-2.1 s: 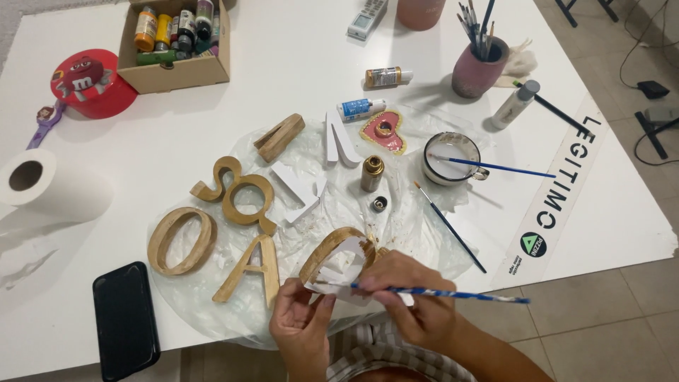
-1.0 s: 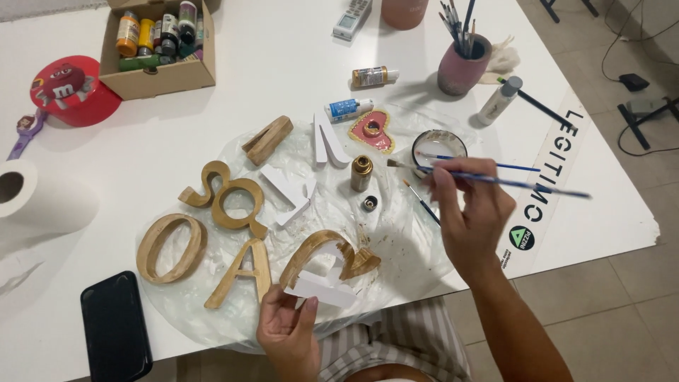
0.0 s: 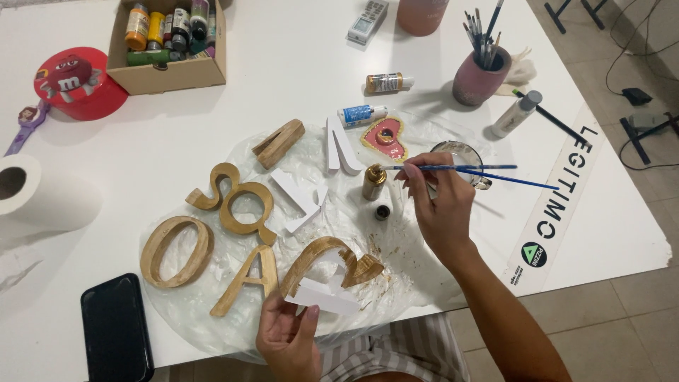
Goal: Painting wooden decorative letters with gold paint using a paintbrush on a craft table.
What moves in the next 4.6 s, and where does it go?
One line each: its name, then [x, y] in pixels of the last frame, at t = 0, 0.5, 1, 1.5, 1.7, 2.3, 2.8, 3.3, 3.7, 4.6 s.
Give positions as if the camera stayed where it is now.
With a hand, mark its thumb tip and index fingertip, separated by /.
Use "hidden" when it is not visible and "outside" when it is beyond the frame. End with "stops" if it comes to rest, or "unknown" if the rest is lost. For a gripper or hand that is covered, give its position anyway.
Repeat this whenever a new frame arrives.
half-painted gold and white letter R: [329, 273] [334, 272] [335, 276] [335, 276] [336, 273] [336, 275] [337, 275] [336, 273] [336, 272] [342, 279]
paint-flecked blue paintbrush: [446, 168] [436, 313] [427, 325] [441, 338] [435, 329] [457, 332] [409, 336] [383, 345] [373, 352] [425, 308]
left hand: [316, 307]/[289, 284] [322, 308]/[299, 287] [323, 310]/[299, 291] [321, 309]/[296, 291] [321, 309]/[295, 292] [322, 310]/[294, 292] [335, 311]/[313, 309] [334, 308]/[313, 309] [333, 309]/[311, 307] [328, 312]/[302, 287]
right hand: [411, 166]/[409, 167] [417, 301]/[397, 293] [403, 305]/[384, 295] [415, 311]/[400, 308] [412, 311]/[396, 299] [433, 305]/[415, 299] [392, 324]/[385, 305] [370, 336]/[368, 336] [367, 352]/[363, 345] [395, 301]/[383, 292]

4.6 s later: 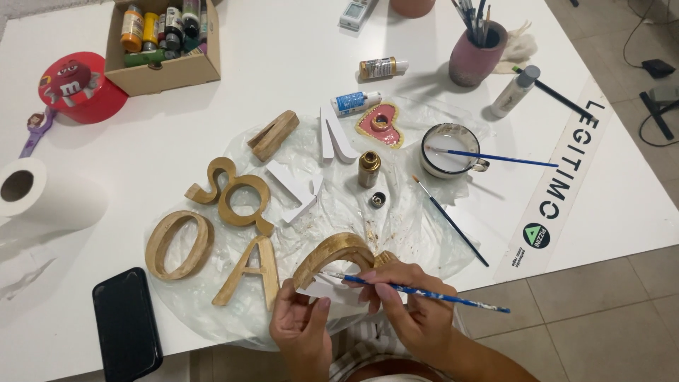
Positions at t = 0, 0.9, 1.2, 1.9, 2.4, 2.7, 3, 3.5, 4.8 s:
paint-flecked blue paintbrush: [412, 291] [440, 298] [441, 302] [444, 299] [466, 305] [438, 303] [432, 298] [434, 314] [428, 334]
left hand: [326, 300]/[300, 276] [328, 294]/[308, 288] [328, 295]/[309, 290] [327, 295]/[308, 288] [322, 293]/[305, 288] [322, 291]/[302, 280] [324, 294]/[307, 280] [325, 294]/[308, 280] [312, 291]/[303, 265]
right hand: [382, 284]/[370, 276] [405, 281]/[398, 271] [404, 279]/[399, 274] [413, 274]/[396, 273] [437, 284]/[422, 276] [407, 298]/[397, 287] [395, 297]/[386, 288] [397, 304]/[387, 298] [420, 337]/[419, 329]

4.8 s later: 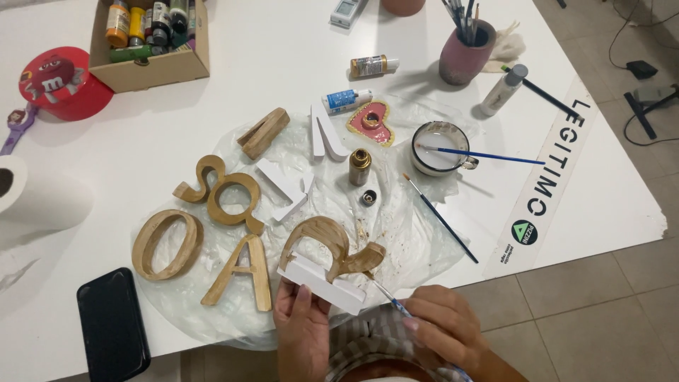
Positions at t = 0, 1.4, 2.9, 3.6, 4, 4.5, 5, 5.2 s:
paint-flecked blue paintbrush: [420, 327] [428, 325] [505, 248] [473, 222] [527, 217] [424, 130] [418, 128] [431, 128]
left hand: [305, 287]/[295, 261] [307, 278]/[313, 253] [308, 281]/[314, 258] [310, 285]/[311, 263] [302, 286]/[305, 260] [300, 292]/[282, 264] [297, 289]/[281, 260] [296, 288]/[281, 259]
right hand: [412, 330]/[411, 322] [412, 317]/[412, 314] [445, 249]/[441, 242] [429, 231]/[430, 239] [479, 219]/[474, 227] [390, 136]/[396, 142] [381, 135]/[386, 141] [391, 133]/[398, 142]

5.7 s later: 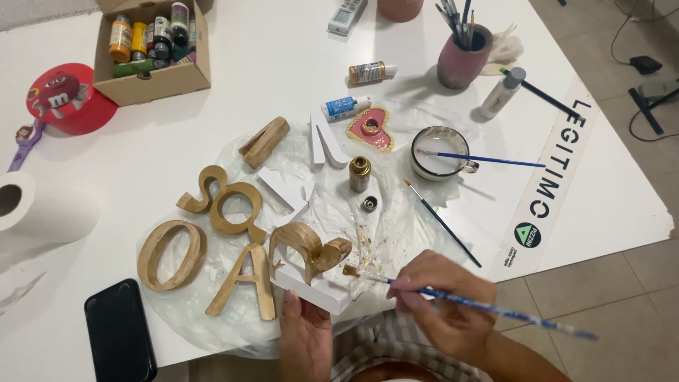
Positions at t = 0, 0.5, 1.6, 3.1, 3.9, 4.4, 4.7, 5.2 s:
half-painted gold and white letter R: [310, 265] [312, 269] [313, 271] [321, 276] [322, 279] [324, 279] [321, 278] [319, 277]
paint-flecked blue paintbrush: [465, 301] [420, 336] [493, 306] [486, 220] [480, 208] [442, 211] [445, 195] [444, 188]
left hand: [287, 293]/[291, 268] [291, 298]/[295, 273] [295, 299]/[297, 272] [303, 301]/[302, 274] [306, 301]/[307, 276] [306, 300]/[309, 272] [304, 301]/[307, 272] [302, 300]/[302, 276]
right hand: [402, 289]/[398, 284] [385, 307]/[385, 305] [425, 288]/[409, 281] [426, 242]/[410, 245] [429, 237]/[411, 244] [396, 251]/[386, 264] [399, 242]/[387, 259] [399, 230]/[387, 247]

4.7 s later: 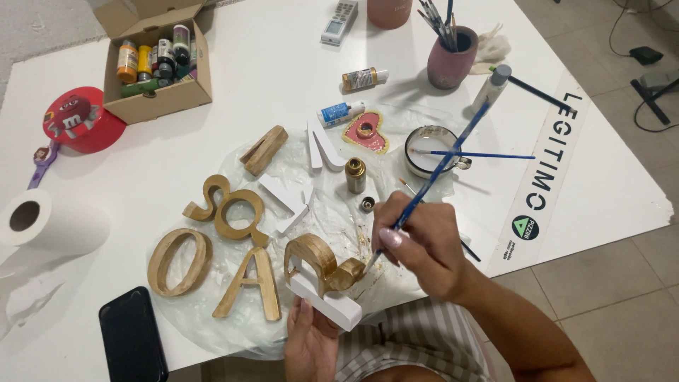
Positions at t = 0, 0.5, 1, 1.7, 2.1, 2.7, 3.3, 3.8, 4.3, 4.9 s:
paint-flecked blue paintbrush: [426, 188] [425, 182] [470, 233] [480, 269] [459, 322] [445, 327] [415, 329] [402, 329] [432, 326] [449, 322]
right hand: [385, 234]/[376, 251] [385, 223]/[376, 241] [417, 239]/[412, 243] [425, 261]/[411, 257] [410, 304]/[402, 299] [400, 305]/[395, 302] [371, 300]/[373, 299] [360, 304]/[367, 301] [402, 313]/[394, 301] [397, 293]/[388, 287]

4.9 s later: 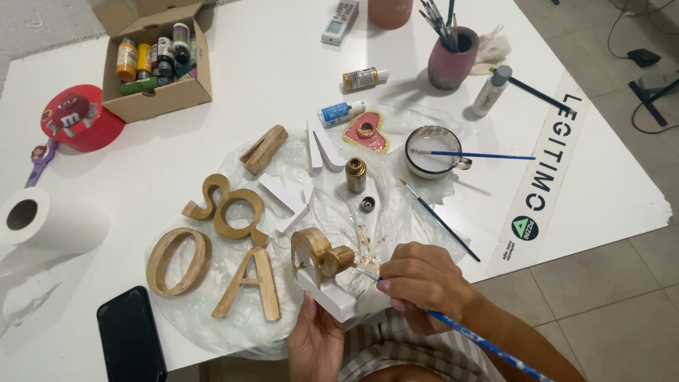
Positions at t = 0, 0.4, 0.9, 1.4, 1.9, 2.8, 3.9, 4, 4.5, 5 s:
paint-flecked blue paintbrush: [446, 322] [403, 326] [427, 331] [421, 326] [404, 330] [416, 328] [423, 283] [425, 282] [418, 295] [430, 290]
left hand: [307, 295]/[312, 270] [307, 294]/[315, 270] [306, 296]/[314, 274] [307, 296]/[315, 270] [310, 295]/[316, 277] [309, 300]/[294, 272] [306, 300]/[310, 275] stops
right hand: [395, 293]/[385, 287] [364, 303]/[364, 299] [392, 311]/[387, 305] [384, 302]/[380, 294] [364, 308]/[361, 303] [371, 304]/[365, 299] [378, 285]/[371, 280] [380, 284]/[373, 280] [377, 295]/[373, 293] [384, 289]/[380, 286]

